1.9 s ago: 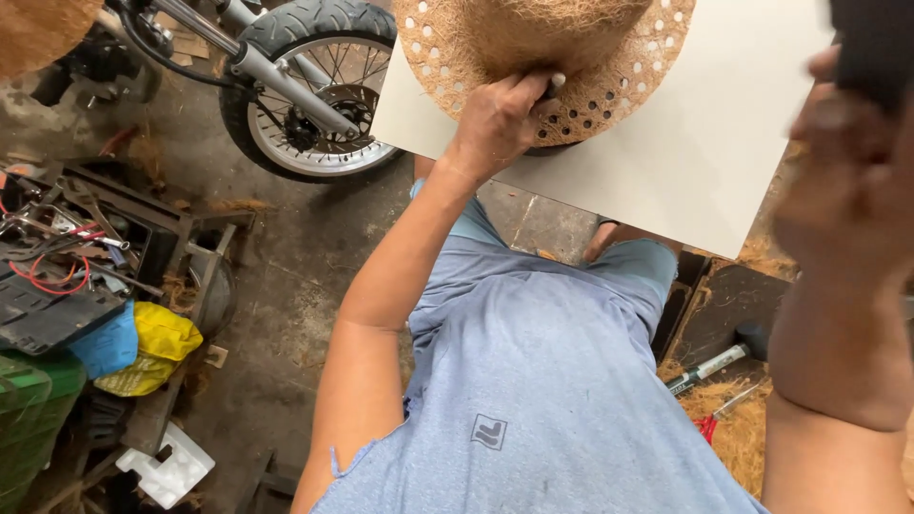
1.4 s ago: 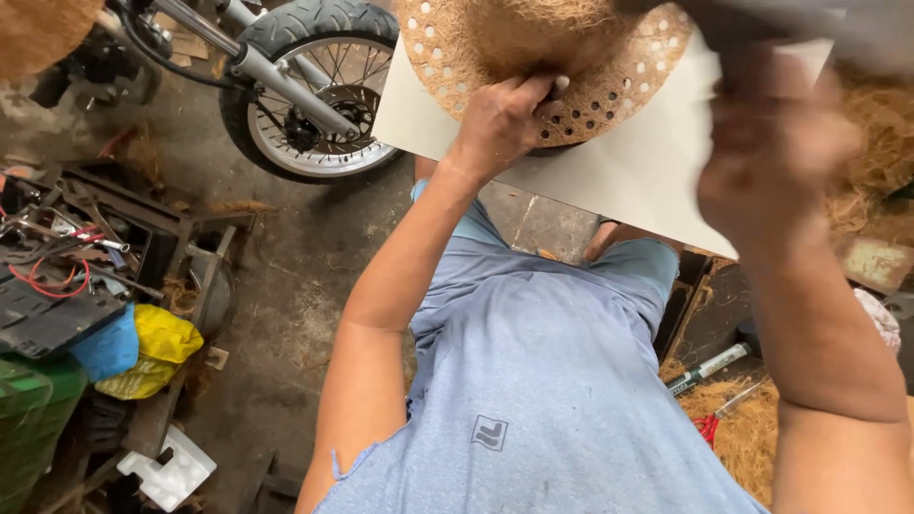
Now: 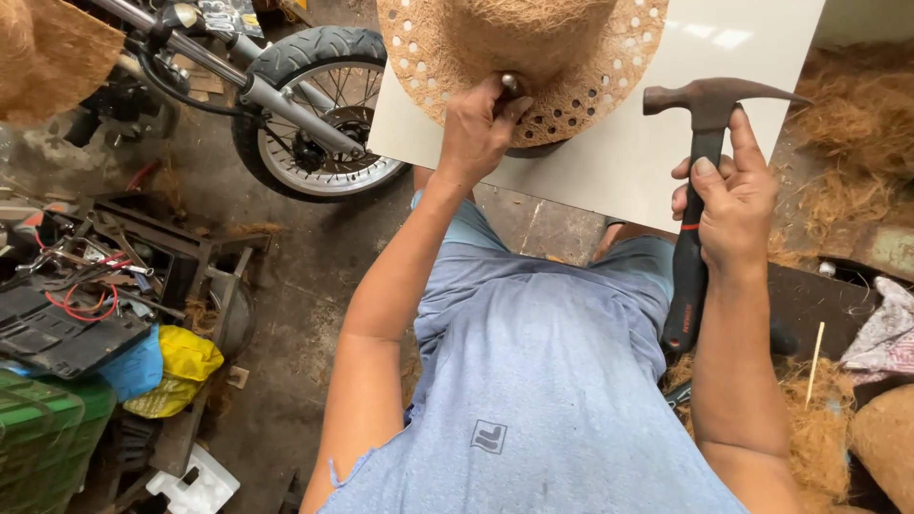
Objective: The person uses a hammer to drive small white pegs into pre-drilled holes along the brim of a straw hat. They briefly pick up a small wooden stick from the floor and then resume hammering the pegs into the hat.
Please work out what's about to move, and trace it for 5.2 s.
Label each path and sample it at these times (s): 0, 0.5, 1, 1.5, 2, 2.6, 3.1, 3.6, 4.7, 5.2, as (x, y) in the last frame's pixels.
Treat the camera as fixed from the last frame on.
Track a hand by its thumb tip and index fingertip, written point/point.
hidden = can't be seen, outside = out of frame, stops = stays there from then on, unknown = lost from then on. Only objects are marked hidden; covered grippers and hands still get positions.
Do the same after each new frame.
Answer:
claw hammer with black and red handle: (697, 200) (737, 129) (674, 138) (674, 184) (689, 197) (682, 200) (680, 201) (735, 134) (711, 97) (695, 137)
small metal hole punch: (510, 86) (533, 82) (522, 94) (501, 85) (533, 83) (535, 85) (543, 82) (545, 82) (552, 82) (544, 96)
left hand: (524, 98)/(519, 101) (534, 98)/(533, 79) (511, 100)/(519, 86) (525, 97)/(522, 94) (546, 96)/(542, 85) (552, 97)/(547, 85) (555, 99)/(551, 87) (553, 96)/(547, 86) (552, 93)/(555, 77) (555, 98)/(553, 79)
right hand: (700, 157)/(742, 109) (707, 115)/(730, 53) (625, 113)/(608, 38) (668, 141)/(700, 77) (688, 154)/(720, 98) (679, 159)/(710, 106) (677, 156)/(707, 104) (701, 116)/(723, 36) (692, 75)/(662, 16) (663, 88)/(643, 33)

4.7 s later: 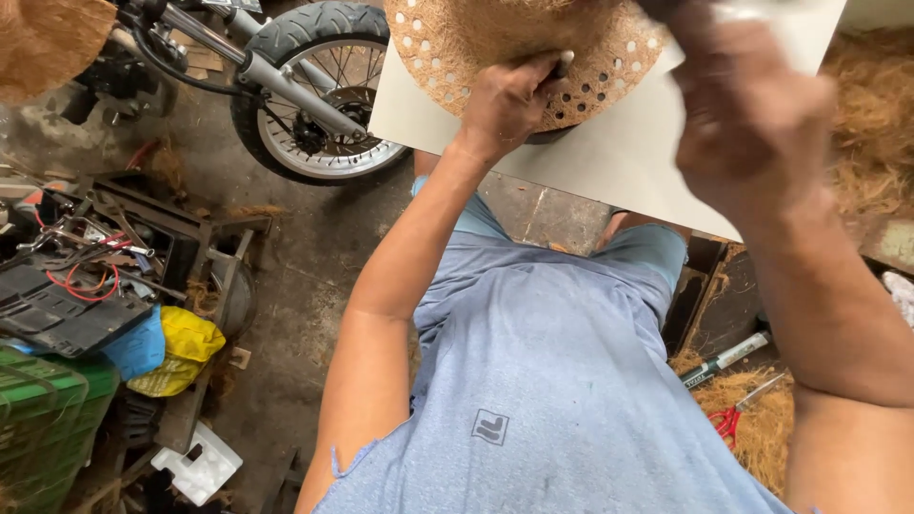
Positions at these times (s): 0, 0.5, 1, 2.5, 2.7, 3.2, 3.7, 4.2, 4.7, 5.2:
claw hammer with black and red handle: (728, 86) (709, 128) (713, 98) (719, 108) (703, 103) (693, 170) (685, 179) (687, 100) (635, 124) (656, 153)
small metal hole punch: (561, 66) (552, 81) (544, 66) (547, 70) (531, 72) (519, 75) (538, 76) (424, 98) (402, 39) (520, 68)
straw hat with perforated brim: (528, 26) (528, 26) (528, 26) (528, 26) (528, 26) (528, 26) (528, 26) outside outside (521, 8)
left hand: (560, 78)/(564, 61) (563, 83)/(562, 63) (559, 78)/(558, 68) (553, 82)/(553, 62) (552, 84)/(545, 74) (541, 81)/(546, 74) (549, 76)/(543, 74) (426, 88)/(425, 93) (414, 31)/(410, 32) (535, 77)/(532, 75)
right hand: (709, 62)/outside (677, 75)/(660, 15) (658, 82)/(647, 1) (648, 85)/(623, 23) (671, 92)/(692, 11) (709, 111)/(741, 65) (688, 124)/(719, 72) (678, 47)/(712, 50) (630, 77)/(662, 77) (690, 95)/(683, 112)

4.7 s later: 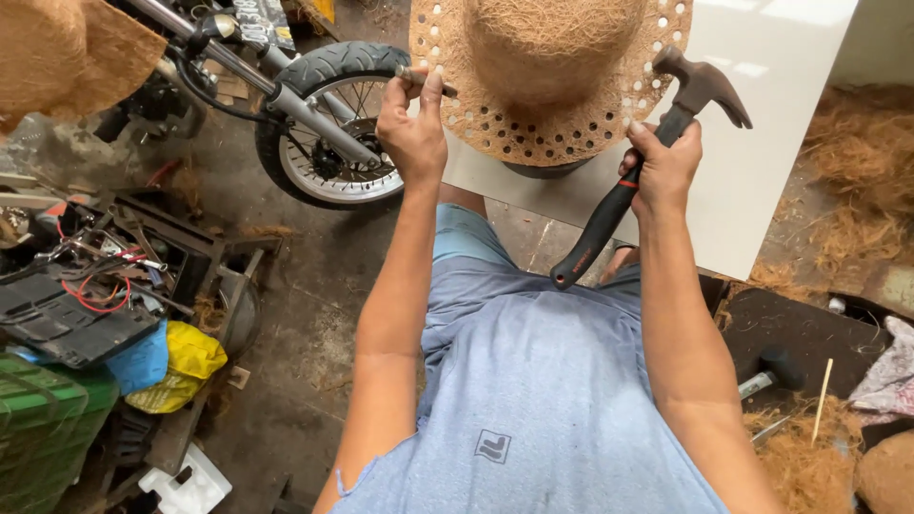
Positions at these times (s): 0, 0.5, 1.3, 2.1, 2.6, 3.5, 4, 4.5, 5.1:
claw hammer with black and red handle: (640, 164) (660, 191) (687, 198) (679, 147) (702, 143) (695, 195) (690, 187) (683, 153) (676, 216)
small metal hole punch: (427, 81) (535, 111) (553, 105) (546, 107) (560, 111) (525, 105) (543, 109) (556, 109) (529, 110)
left hand: (439, 74)/(435, 75) (548, 119)/(546, 117) (554, 115)/(549, 114) (554, 114)/(545, 117) (556, 117)/(555, 107) (551, 114)/(539, 120) (553, 117)/(544, 117) (563, 119)/(554, 110) (542, 119)/(542, 120)
right hand: (635, 122)/(665, 123) (691, 140)/(685, 155) (715, 157)/(713, 153) (649, 124)/(633, 75) (668, 117)/(665, 61) (694, 153)/(727, 90) (678, 157)/(706, 94) (678, 122)/(682, 85) (670, 170)/(694, 115)

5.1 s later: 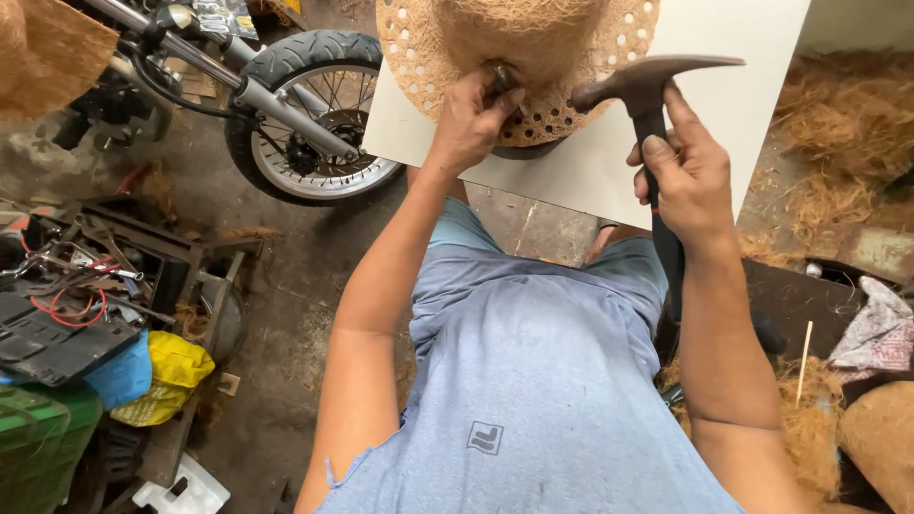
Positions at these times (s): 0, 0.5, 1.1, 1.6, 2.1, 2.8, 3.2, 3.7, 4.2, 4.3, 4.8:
claw hammer with black and red handle: (658, 186) (665, 188) (642, 182) (631, 165) (669, 179) (667, 159) stops
small metal hole punch: (506, 86) (505, 96) (502, 105) (479, 101) (447, 98) (448, 105) (446, 108) (415, 111) (456, 152) (512, 185) (648, 303)
red-handled scissors: (765, 403) (765, 403) (765, 403) (765, 403) (765, 403) (765, 403) (765, 403) (765, 403) (765, 403) (765, 403) (741, 412)
left hand: (519, 94)/(520, 96) (515, 92)/(518, 87) (510, 99)/(519, 96) (486, 95)/(490, 89) (439, 88)/(443, 78) (445, 91)/(446, 81) (444, 94)/(446, 84) (414, 101)/(415, 84) (470, 144)/(471, 130) (533, 181)/(533, 170) (660, 305)/(652, 314)
right hand: (650, 139)/(671, 82) (662, 131)/(676, 105) (636, 132)/(639, 109) (604, 159)/(615, 117) (676, 125)/(681, 122) (562, 108)/(551, 104) (495, 113)/(496, 121) (517, 102)/(506, 97) (644, 147)/(645, 133) (708, 195)/(712, 183) (711, 409)/(713, 407)

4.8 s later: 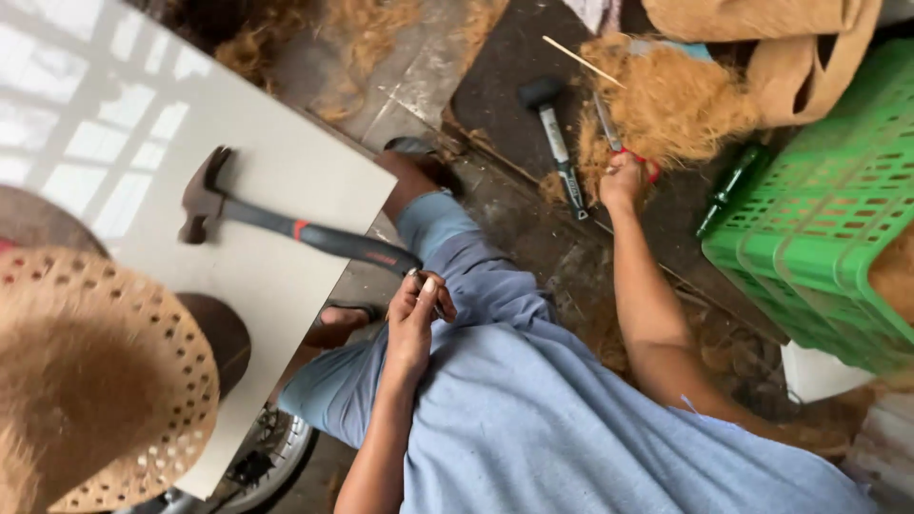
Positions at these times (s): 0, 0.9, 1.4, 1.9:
small metal hole punch: (426, 290) (458, 271) (442, 273) (436, 266)
red-handled scissors: (618, 144) (621, 157) (644, 197) (599, 196)
left hand: (429, 281)/(440, 284) (460, 257)/(472, 261) (444, 253)/(458, 261) (439, 252)/(449, 234)
right hand: (609, 166)/(609, 163) (616, 179)/(637, 173) (646, 217)/(661, 176) (628, 222)/(623, 149)

